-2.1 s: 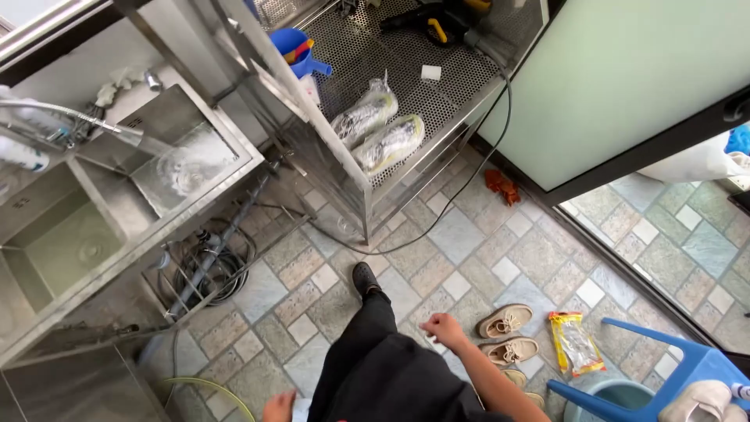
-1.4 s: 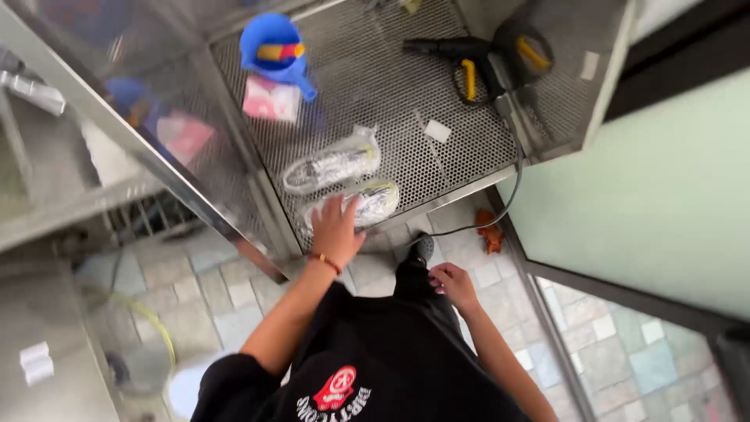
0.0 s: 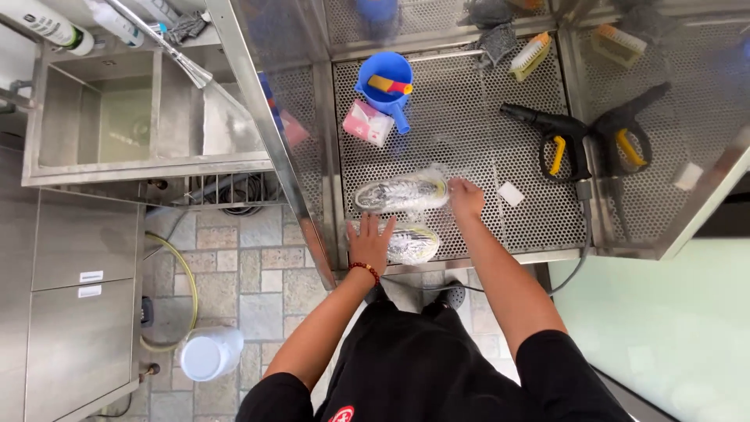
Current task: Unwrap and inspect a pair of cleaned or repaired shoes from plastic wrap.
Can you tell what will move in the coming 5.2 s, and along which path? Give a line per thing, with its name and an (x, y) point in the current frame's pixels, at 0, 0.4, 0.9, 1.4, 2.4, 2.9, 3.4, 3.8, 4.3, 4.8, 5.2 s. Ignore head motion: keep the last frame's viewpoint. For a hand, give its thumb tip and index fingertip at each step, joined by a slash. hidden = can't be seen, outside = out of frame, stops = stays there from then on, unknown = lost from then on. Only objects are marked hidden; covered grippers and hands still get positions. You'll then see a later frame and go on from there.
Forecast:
black, yellow and white sneaker: (402, 193) (437, 197) (460, 238) (414, 245) (363, 253) (335, 228) (325, 214) (408, 234) (484, 195) (569, 212) (446, 237)
clear plastic wrap: (408, 191) (450, 197) (488, 222) (440, 236) (430, 245) (441, 259) (420, 284) (455, 316) (420, 246) (446, 218) (444, 242)
left hand: (378, 241)/(393, 217) (425, 227)/(423, 175) (471, 266)/(425, 217) (429, 281)/(383, 220) (356, 293)/(364, 229) (352, 250)/(315, 218) (322, 257)/(325, 210) (373, 258)/(378, 192) (375, 240)/(381, 233) (364, 229)/(365, 210) (448, 301)/(424, 204)
right hand: (451, 181)/(451, 184) (491, 192)/(478, 193) (489, 254)/(508, 236) (505, 228)/(505, 228) (499, 213)/(499, 216) (554, 275)/(552, 284) (544, 306)/(512, 237) (442, 274)/(436, 218) (506, 221)/(496, 190) (557, 235)/(505, 204) (475, 275)/(461, 229)

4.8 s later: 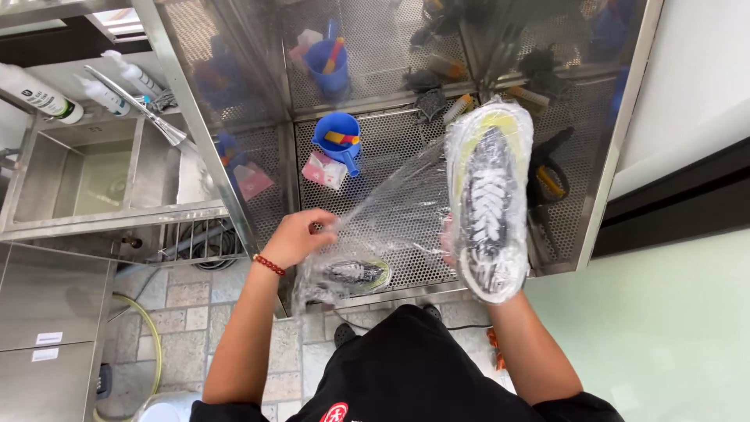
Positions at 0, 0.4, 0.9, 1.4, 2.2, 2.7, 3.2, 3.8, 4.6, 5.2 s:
black, yellow and white sneaker: (490, 199) (394, 226) (351, 243) (352, 218) (322, 190) (374, 197) (394, 201) (405, 201) (450, 197) (469, 190)
clear plastic wrap: (398, 217) (394, 232) (390, 230) (387, 269) (366, 260) (381, 222) (404, 224) (393, 221) (409, 199) (435, 211)
left hand: (331, 235)/(332, 219) (397, 279)/(377, 204) (351, 277)/(348, 226) (366, 248)/(335, 204) (326, 220)/(302, 190) (340, 238)/(349, 196) (363, 238)/(357, 200) (358, 224)/(354, 223) (380, 219)/(375, 219) (399, 264)/(399, 228)
right hand: (488, 225)/(448, 205) (424, 264)/(414, 230) (432, 247)/(429, 248) (373, 366)/(358, 345) (407, 306)/(399, 288) (397, 255)/(410, 211) (417, 258)/(434, 205) (423, 247)/(443, 203) (461, 248)/(448, 215) (470, 242)/(459, 211)

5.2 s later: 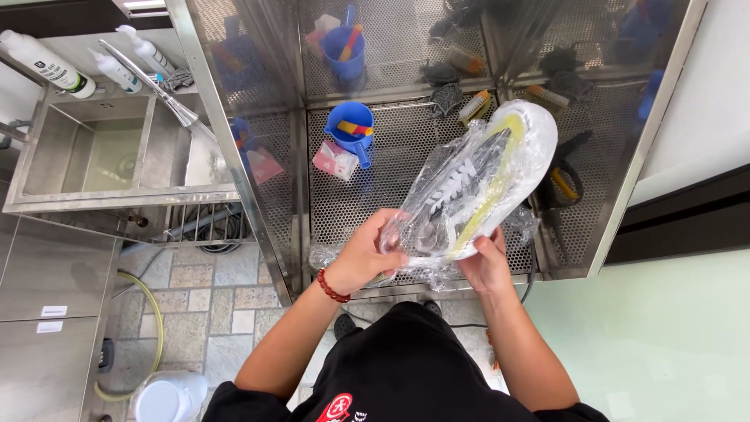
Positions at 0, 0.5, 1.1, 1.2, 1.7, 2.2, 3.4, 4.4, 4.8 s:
black, yellow and white sneaker: (480, 185) (506, 191) (461, 219) (448, 223) (411, 231) (365, 239) (385, 248) (378, 238) (378, 265)
clear plastic wrap: (445, 205) (411, 194) (445, 220) (456, 229) (451, 215) (394, 215) (390, 244) (389, 238) (385, 264)
left hand: (406, 258)/(407, 221) (343, 210)/(343, 202) (389, 223)/(396, 203) (395, 228)/(410, 208) (372, 233)/(397, 216) (333, 235)/(367, 219) (363, 238)/(387, 227) (360, 227)/(366, 220) (356, 256)/(380, 228)
right hand: (479, 239)/(468, 206) (517, 206)/(471, 195) (480, 236)/(433, 230) (469, 245)/(425, 242) (435, 251)/(399, 260) (420, 282)/(440, 229) (404, 273)/(410, 242) (416, 287)/(422, 247) (409, 232)/(411, 202)

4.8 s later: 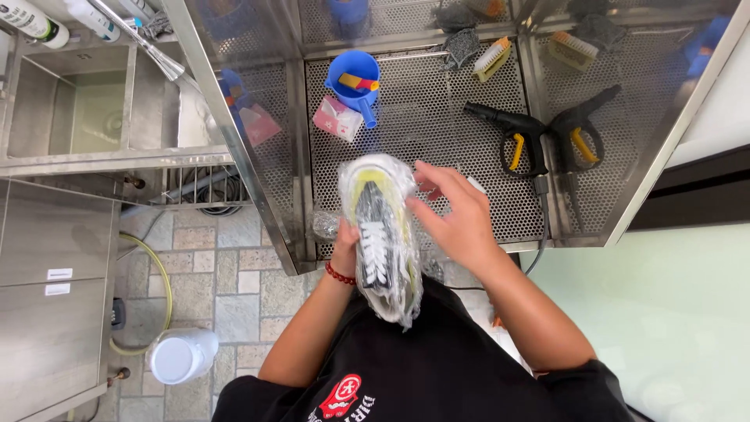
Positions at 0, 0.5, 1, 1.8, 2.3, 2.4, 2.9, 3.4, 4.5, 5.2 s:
black, yellow and white sneaker: (381, 238) (369, 227) (340, 184) (384, 180) (387, 182) (387, 187) (421, 202) (434, 205) (554, 250) (528, 241)
clear plastic wrap: (389, 238) (390, 217) (372, 190) (396, 177) (407, 188) (406, 191) (399, 213) (405, 205) (449, 202) (432, 209)
left hand: (358, 229)/(382, 198) (340, 211)/(378, 194) (304, 174)/(341, 155) (348, 170)/(362, 157) (364, 180)/(375, 166) (363, 180)/(377, 168) (373, 198)/(381, 203) (398, 211)/(393, 214) (302, 123)/(310, 128) (280, 69)/(295, 62)
right hand: (416, 204)/(418, 171) (435, 177)/(438, 159) (427, 251)/(428, 235) (404, 245)/(420, 188) (416, 241)/(450, 182) (415, 243)/(443, 190) (435, 203)/(441, 196) (456, 203)/(464, 198) (687, 239)/(658, 254) (640, 205)/(618, 225)

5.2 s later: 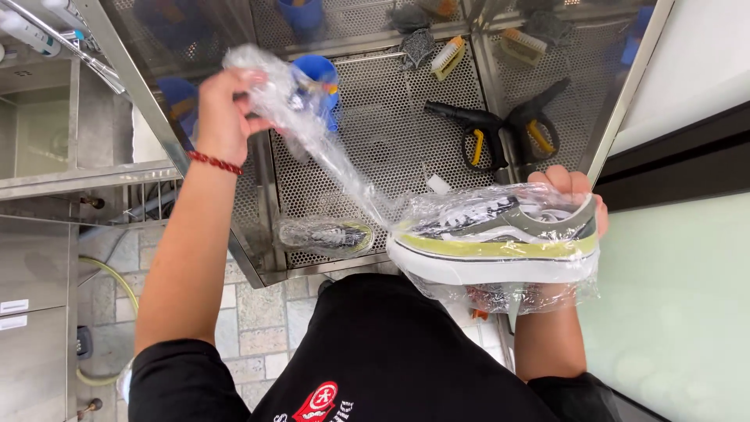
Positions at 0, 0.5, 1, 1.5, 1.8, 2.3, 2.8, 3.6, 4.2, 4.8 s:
black, yellow and white sneaker: (495, 238) (451, 223) (412, 228) (403, 235) (403, 241) (403, 245) (388, 237) (378, 248) (370, 248) (383, 252)
clear plastic wrap: (398, 211) (446, 225) (390, 216) (373, 217) (370, 219) (366, 222) (358, 215) (343, 213) stops
left hand: (234, 76)/(250, 68) (335, 208)/(379, 199) (288, 232)/(332, 201) (285, 252)/(319, 208) (288, 268)/(315, 212) (288, 276)/(318, 214) (292, 229)/(328, 209) (322, 247)/(320, 206) (318, 245)/(317, 206) (324, 248)/(332, 203)
right hand: (597, 197)/(578, 216) (549, 179)/(526, 203) (521, 190)/(498, 175) (508, 228)/(494, 184) (507, 231)/(495, 205) (510, 213)/(495, 212) (425, 242)/(435, 195) (361, 302)/(355, 249) (370, 299)/(363, 257) (379, 229)/(379, 221)

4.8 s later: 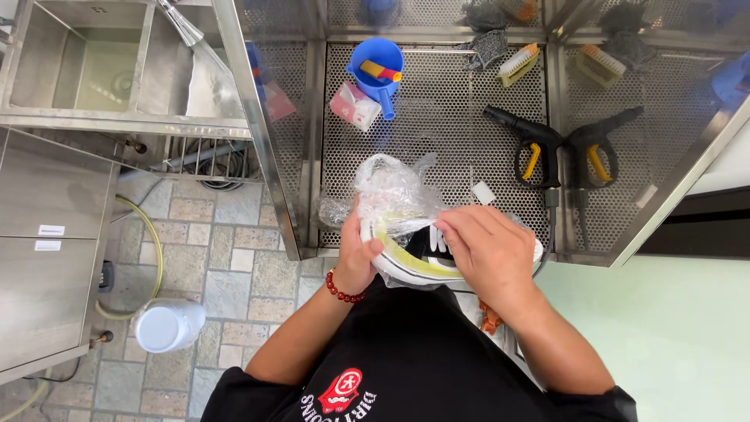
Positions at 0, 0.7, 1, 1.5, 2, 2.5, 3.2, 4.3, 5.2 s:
black, yellow and white sneaker: (431, 249) (428, 258) (432, 253) (438, 242) (433, 243) (408, 225) (413, 219) (420, 232) (406, 242)
clear plastic wrap: (398, 205) (407, 202) (410, 202) (441, 195) (440, 193) (417, 183) (401, 174) (415, 187) (401, 191)
left hand: (375, 235)/(384, 191) (411, 255)/(413, 210) (407, 247)/(408, 201) (392, 230)/(397, 194) (381, 219)/(387, 191) (352, 209)/(350, 185) (330, 193)/(351, 181) (362, 200)/(381, 200) (354, 207)/(372, 206)
right hand: (437, 226)/(440, 218) (411, 223)/(418, 204) (425, 204)/(423, 195) (483, 173)/(481, 175) (508, 175)/(513, 164) (500, 196)/(496, 196) (460, 262)/(482, 203) (509, 264)/(531, 208) (464, 303)/(511, 241)

